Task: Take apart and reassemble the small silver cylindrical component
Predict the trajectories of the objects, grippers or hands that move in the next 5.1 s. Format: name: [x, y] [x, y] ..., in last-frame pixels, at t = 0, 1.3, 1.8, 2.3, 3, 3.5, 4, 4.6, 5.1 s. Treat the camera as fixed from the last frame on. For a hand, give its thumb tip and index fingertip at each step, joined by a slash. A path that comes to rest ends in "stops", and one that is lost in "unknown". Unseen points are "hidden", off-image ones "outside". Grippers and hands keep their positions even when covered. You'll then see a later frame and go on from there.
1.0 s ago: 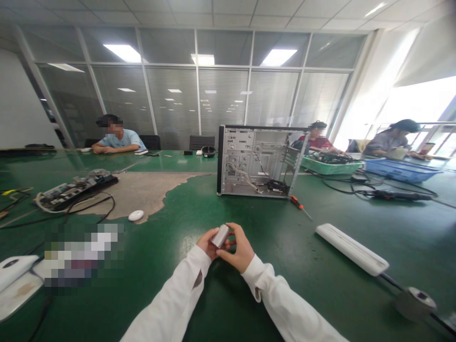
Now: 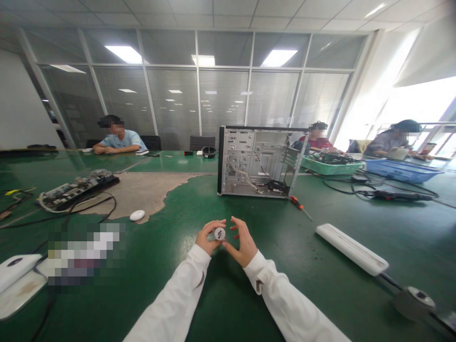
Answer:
small silver cylinder: [218, 235] [222, 240] [222, 241] [218, 235] [215, 234] [217, 234] [217, 235] [221, 237] [246, 248]
tiny dark metal insert: hidden hidden [226, 236] [233, 237] [240, 238] stops
left hand: [225, 240]/[225, 228] [229, 251]/[229, 234] [230, 251]/[230, 235] [224, 244]/[221, 231] [215, 244]/[216, 226] [214, 245]/[216, 228] [212, 245]/[216, 228] [215, 246]/[219, 233] [221, 246]/[226, 242]
right hand: [227, 245]/[232, 219] [229, 238]/[224, 235] [232, 236]/[227, 235] [242, 233]/[240, 234] [257, 221]/[259, 222] [254, 225]/[256, 224] [250, 234]/[248, 227] [233, 250]/[229, 231] [250, 255]/[244, 244]

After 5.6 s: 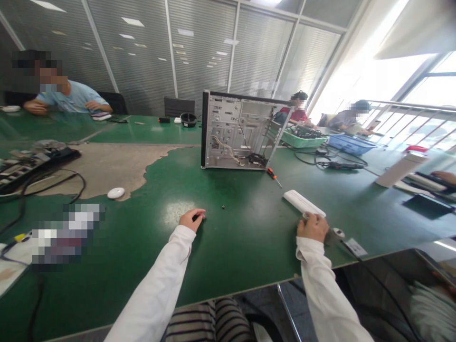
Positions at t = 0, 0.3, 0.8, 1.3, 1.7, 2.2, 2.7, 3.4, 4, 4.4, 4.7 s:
small silver cylinder: [305, 219] [316, 215] [313, 222] stops
small silver cylinder: [335, 237] [335, 237] [335, 237] [335, 237] [335, 237] [335, 237] [335, 237] [254, 219] [209, 209] stops
right hand: [302, 221]/[306, 214] [304, 218]/[307, 209] [227, 211]/[219, 210] [300, 207]/[299, 202] [323, 217]/[321, 214] [320, 216]/[320, 214] [332, 230]/[335, 223] [254, 224]/[252, 211] [211, 215]/[211, 198] [231, 198]/[231, 195] [224, 204]/[224, 198]

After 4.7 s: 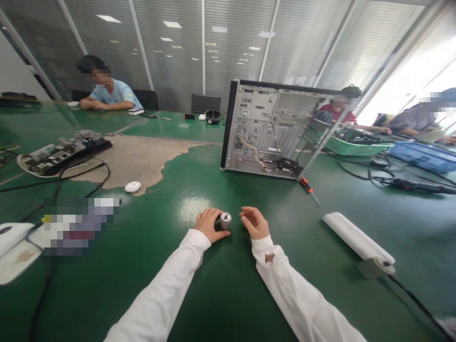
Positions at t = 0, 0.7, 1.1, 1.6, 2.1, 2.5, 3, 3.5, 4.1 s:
small silver cylinder: [225, 221] [229, 222] [230, 226] [233, 224] [234, 221] [237, 224] [236, 232] [238, 230] [249, 236]
left hand: [228, 235]/[225, 216] [231, 232]/[227, 218] [230, 232]/[230, 221] [231, 229]/[229, 213] [227, 222]/[223, 212] [229, 225]/[227, 213] [233, 230]/[233, 218] [237, 237]/[236, 216] [222, 219]/[229, 210]
right hand: [243, 217]/[243, 209] [239, 231]/[233, 216] [236, 235]/[229, 221] [236, 229]/[238, 210] [242, 226]/[242, 210] [239, 228]/[238, 215] [236, 226]/[228, 226] [242, 220]/[227, 230] [255, 237]/[232, 224]

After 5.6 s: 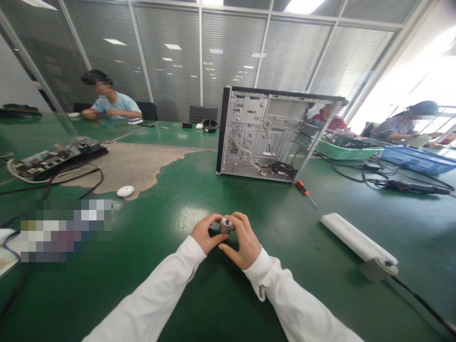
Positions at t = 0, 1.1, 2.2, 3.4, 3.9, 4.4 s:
small silver cylinder: [225, 226] [215, 220] [217, 221] [212, 216] stops
left hand: [226, 236]/[226, 221] [216, 229]/[214, 216] [222, 228]/[223, 216] [218, 223]/[215, 212] [198, 204]/[202, 205] [197, 204]/[202, 205]
right hand: [225, 245]/[226, 218] [234, 231]/[232, 216] [235, 225]/[230, 220] [239, 221]/[238, 217] [254, 210]/[255, 210] [261, 205]/[253, 204]

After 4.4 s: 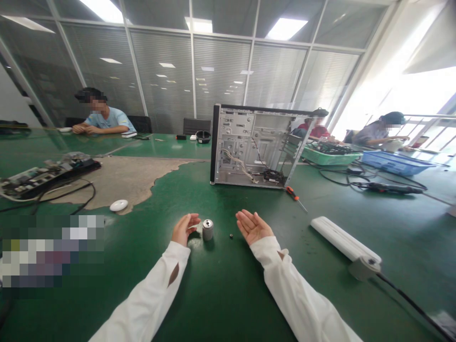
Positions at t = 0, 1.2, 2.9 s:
left hand: [191, 214]/[196, 216] [198, 225]/[201, 218] [202, 233]/[206, 224]
right hand: [253, 213]/[245, 212] [237, 224]/[236, 222] [315, 293]/[317, 268]

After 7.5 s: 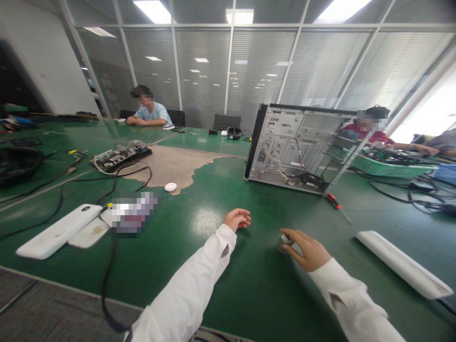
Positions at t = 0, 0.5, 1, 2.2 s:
small silver cylinder: [285, 243] [254, 224] [254, 226] [252, 218]
left hand: [245, 220]/[249, 214] [251, 225]/[254, 215] [257, 236]/[256, 223] [250, 219]/[247, 212]
right hand: [288, 245]/[281, 233] [256, 235]/[259, 214] [260, 235]/[256, 220] [263, 230]/[261, 225]

